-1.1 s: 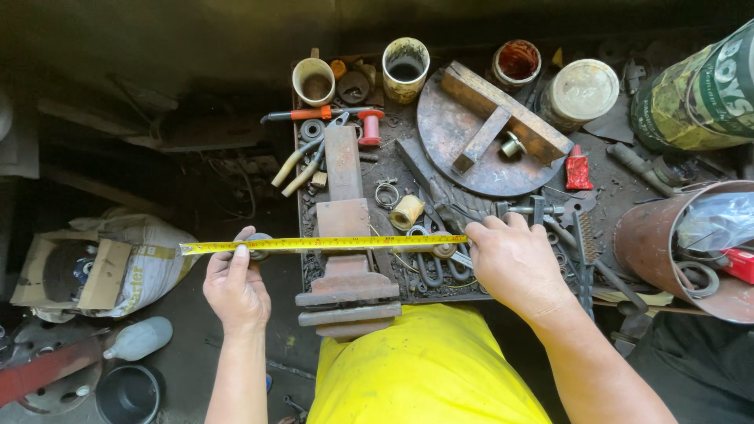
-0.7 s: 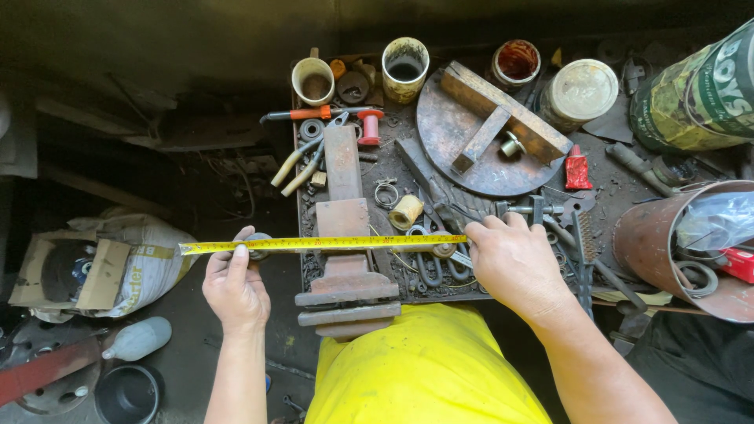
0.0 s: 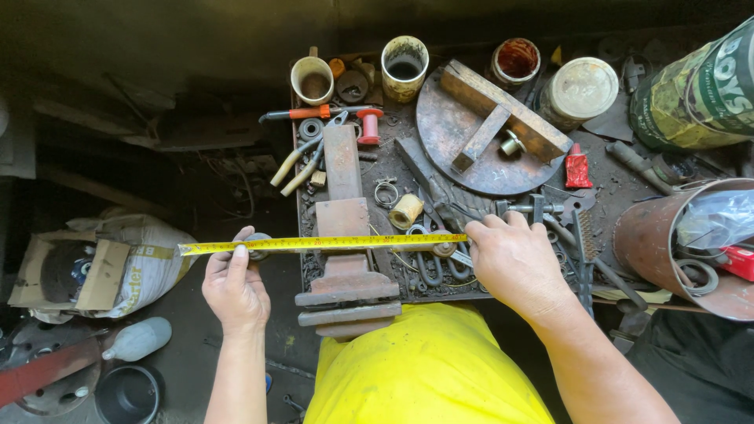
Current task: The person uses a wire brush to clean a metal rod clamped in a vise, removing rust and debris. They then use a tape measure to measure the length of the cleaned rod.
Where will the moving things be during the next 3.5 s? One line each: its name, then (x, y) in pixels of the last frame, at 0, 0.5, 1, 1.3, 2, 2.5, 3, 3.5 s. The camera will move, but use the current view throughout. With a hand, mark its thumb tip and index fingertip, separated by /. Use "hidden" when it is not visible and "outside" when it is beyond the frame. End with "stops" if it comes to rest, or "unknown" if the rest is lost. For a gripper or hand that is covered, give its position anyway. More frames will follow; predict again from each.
yellow tape measure: (330, 243) (329, 242) (330, 242) (330, 242) (330, 242) (341, 236) (336, 236) (394, 147)
left hand: (243, 246)/(238, 249) (243, 246)/(238, 248) (243, 246)/(237, 248) (243, 246)/(237, 247) (244, 247)/(242, 247) (239, 246)/(243, 243) (236, 247)/(239, 237) (215, 242)/(237, 235)
right hand: (473, 239)/(474, 242) (473, 239)/(474, 244) (473, 239)/(475, 244) (472, 239)/(474, 243) (477, 244)/(476, 243) (486, 231)/(486, 224) (489, 236)/(490, 227) (514, 278)/(515, 264)

